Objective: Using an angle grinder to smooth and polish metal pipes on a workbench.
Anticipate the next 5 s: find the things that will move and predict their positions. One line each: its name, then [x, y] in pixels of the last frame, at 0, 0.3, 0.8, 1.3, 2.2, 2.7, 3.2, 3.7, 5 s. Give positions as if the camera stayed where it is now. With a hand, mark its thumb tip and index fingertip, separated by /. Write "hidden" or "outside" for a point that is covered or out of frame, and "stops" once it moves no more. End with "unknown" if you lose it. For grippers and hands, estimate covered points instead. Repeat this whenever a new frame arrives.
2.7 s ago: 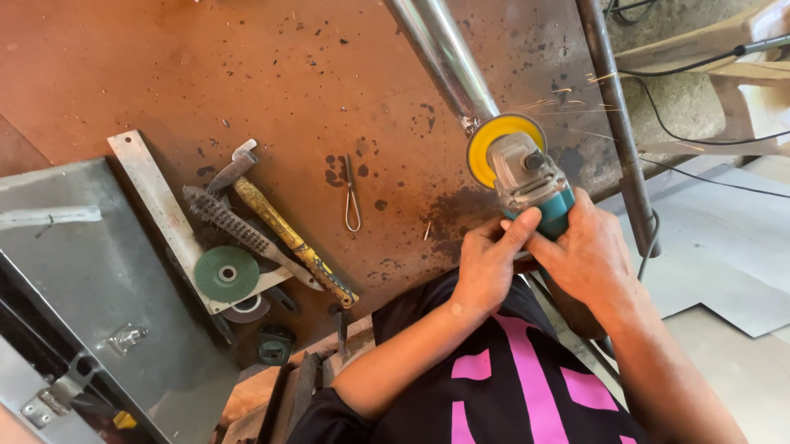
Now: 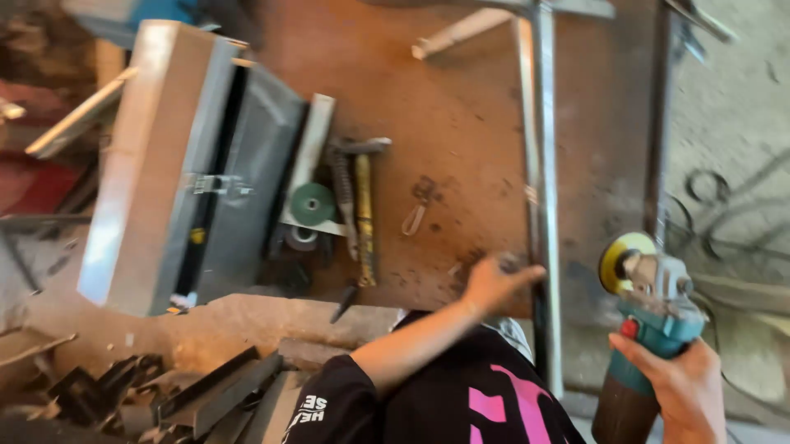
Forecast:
teal angle grinder with yellow disc: [654, 333] [675, 369] [675, 357] [641, 335] [635, 311] [595, 272] [603, 263] [592, 258] [592, 245]
welded shiny steel pipe frame: [543, 185] [517, 186] [509, 175] [539, 206] [513, 188] [526, 185] stops
left hand: [544, 276]/[528, 273] [533, 260]/[538, 253] [533, 248]/[511, 243] [556, 240]/[523, 236] [536, 243]/[505, 240] [579, 280]/[577, 283] [599, 289]/[589, 282] [579, 260]/[583, 271] [584, 242]/[583, 259]
right hand: [621, 345]/[638, 323] [647, 373]/[661, 356] [642, 363]/[660, 341] [609, 339]/[633, 312] [601, 318]/[620, 293] [569, 274]/[601, 259] [577, 267]/[604, 250] [582, 251]/[593, 253] [582, 237]/[586, 249]

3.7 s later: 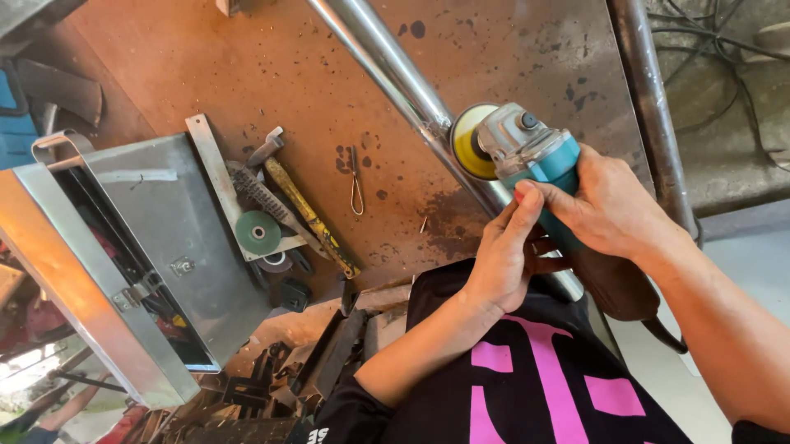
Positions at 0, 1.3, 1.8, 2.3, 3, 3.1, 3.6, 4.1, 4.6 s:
teal angle grinder with yellow disc: [549, 179] [545, 160] [534, 166] [531, 172] [543, 176] [540, 170] [549, 168] [545, 169] [533, 193]
left hand: [527, 198]/[550, 188] [524, 174]/[546, 173] [513, 194]/[537, 180] [509, 201]/[533, 189] [521, 200]/[541, 188] [522, 197]/[541, 187] [528, 185]/[544, 179] [526, 183]/[549, 177] [504, 199]/[542, 202]
right hand: [525, 187]/[552, 166] [523, 164]/[544, 160] [507, 180]/[534, 157] [499, 190]/[542, 160] [517, 189]/[544, 167] [516, 183]/[541, 160] [527, 173]/[536, 166] [530, 168]/[537, 166] [508, 202]/[540, 173]

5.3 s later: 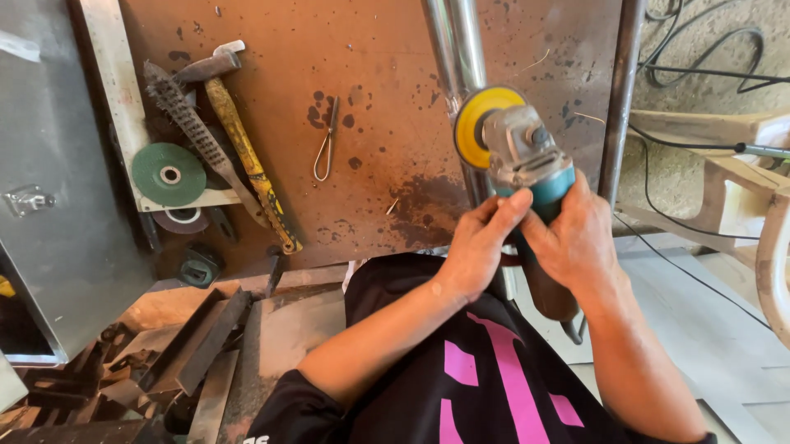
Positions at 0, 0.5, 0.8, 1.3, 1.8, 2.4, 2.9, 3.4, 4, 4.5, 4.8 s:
teal angle grinder with yellow disc: [538, 192] [542, 201] [543, 196] [544, 192] [537, 204] [549, 200] [558, 189] [555, 182] [563, 179] [556, 171] [557, 169]
left hand: [516, 202]/[531, 207] [524, 206]/[537, 212] [523, 203]/[539, 208] [516, 199]/[537, 209] [504, 210]/[530, 221] [521, 203]/[546, 214] [530, 194]/[552, 205] [531, 188]/[545, 202] [541, 177]/[547, 191] stops
right hand: [514, 206]/[548, 177] [520, 208]/[549, 179] [520, 204]/[549, 177] [520, 203]/[555, 174] [507, 221]/[554, 195] [523, 211]/[563, 187] [532, 199]/[569, 172] [532, 197]/[567, 181] [540, 186]/[571, 172] [537, 182]/[567, 168] [538, 178]/[565, 166]

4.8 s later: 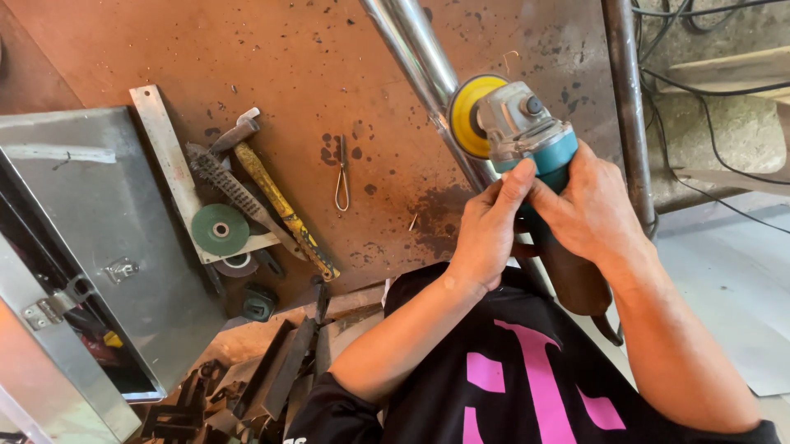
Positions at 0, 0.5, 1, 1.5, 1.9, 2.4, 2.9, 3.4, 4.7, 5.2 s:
teal angle grinder with yellow disc: [541, 160] [544, 167] [539, 176] [534, 173] [542, 179] [527, 181] [526, 189] [575, 200] [606, 194] [578, 164]
welded shiny steel pipe frame: [442, 109] [442, 109] [442, 109] [442, 109] [442, 109] [442, 109] [455, 96] [414, 122] [447, 123] [468, 112]
left hand: [521, 170]/[539, 179] [524, 172]/[535, 179] [517, 191]/[536, 195] [509, 192]/[534, 197] [518, 191]/[539, 197] [498, 193]/[525, 199] [505, 200]/[495, 180] [485, 202]/[457, 196] [508, 229]/[474, 227] [579, 205]/[553, 181]
right hand: [521, 173]/[552, 155] [523, 177]/[549, 161] [518, 191]/[549, 171] [515, 194]/[548, 171] [517, 190]/[547, 165] [508, 197]/[545, 174] [490, 201]/[543, 178] [543, 208]/[571, 191] [590, 192]/[580, 188] [574, 164]/[559, 177]

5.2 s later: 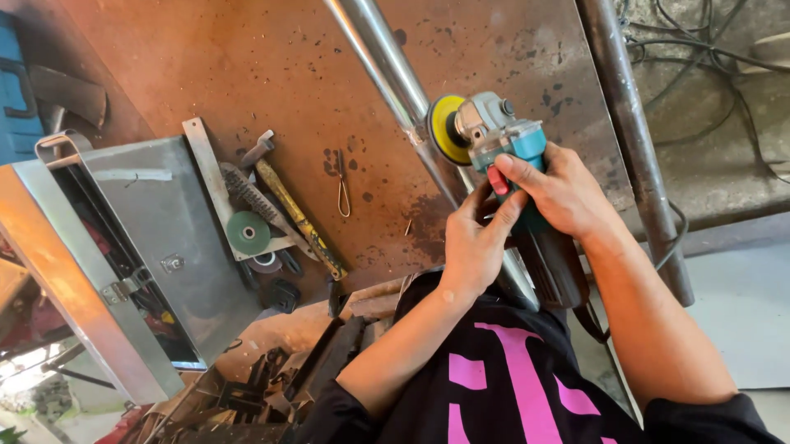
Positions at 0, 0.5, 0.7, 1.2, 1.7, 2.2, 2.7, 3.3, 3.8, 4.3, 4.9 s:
teal angle grinder with yellow disc: [518, 160] [512, 155] [512, 149] [511, 146] [507, 156] [505, 164] [506, 180] [498, 177] [499, 179] [512, 169] [518, 143]
left hand: [521, 200]/[509, 177] [519, 190]/[508, 172] [517, 186]/[507, 171] [517, 176]/[507, 169] [509, 196]/[505, 180] [506, 204]/[502, 186] [504, 211]/[504, 193] [494, 213]/[494, 191] [498, 216]/[497, 197] [513, 204]/[507, 191] [516, 179]/[512, 168]
right hand: [503, 162]/[503, 174] [504, 148]/[503, 162] [502, 144]/[500, 163] [502, 134]/[497, 155] [493, 153]/[496, 174] [487, 166]/[492, 176] [490, 180]/[494, 182] [473, 185]/[484, 176] [477, 187]/[491, 172] [497, 175]/[495, 182] [502, 144]/[500, 162]

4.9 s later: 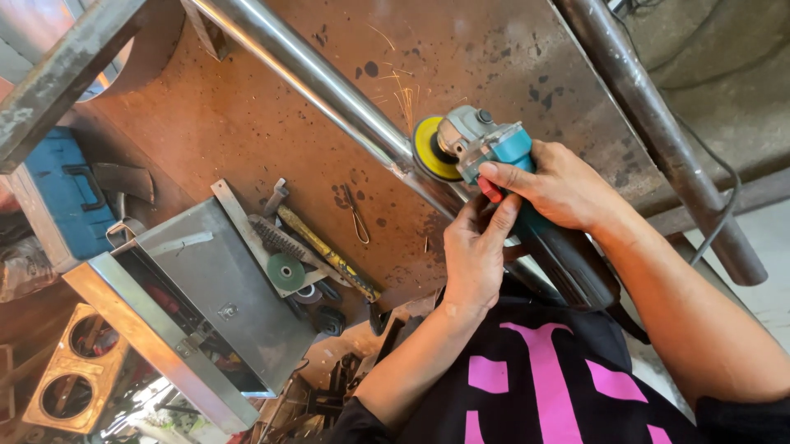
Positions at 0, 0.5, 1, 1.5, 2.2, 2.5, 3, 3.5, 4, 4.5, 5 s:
teal angle grinder with yellow disc: [509, 164] [506, 165] [510, 186] [515, 197] [515, 199] [515, 198] [510, 186] [509, 205] [503, 186] [507, 199] [503, 196]
left hand: [510, 203]/[509, 186] [509, 204]/[509, 190] [513, 227]/[513, 209] [517, 237]/[520, 215] [517, 241]/[521, 213] [514, 238]/[521, 208] [480, 210]/[520, 197] [480, 223]/[516, 212] [474, 211]/[516, 199] [474, 215]/[516, 203] [472, 223]/[511, 217]
right hand: [488, 171]/[494, 184] [486, 173]/[495, 188] [491, 196]/[503, 197] [490, 211]/[505, 205] [485, 222]/[506, 195] [483, 217]/[507, 191] [487, 201]/[524, 171] [486, 218]/[518, 185] [484, 203]/[513, 177] [486, 209]/[519, 184] [490, 217]/[533, 189]

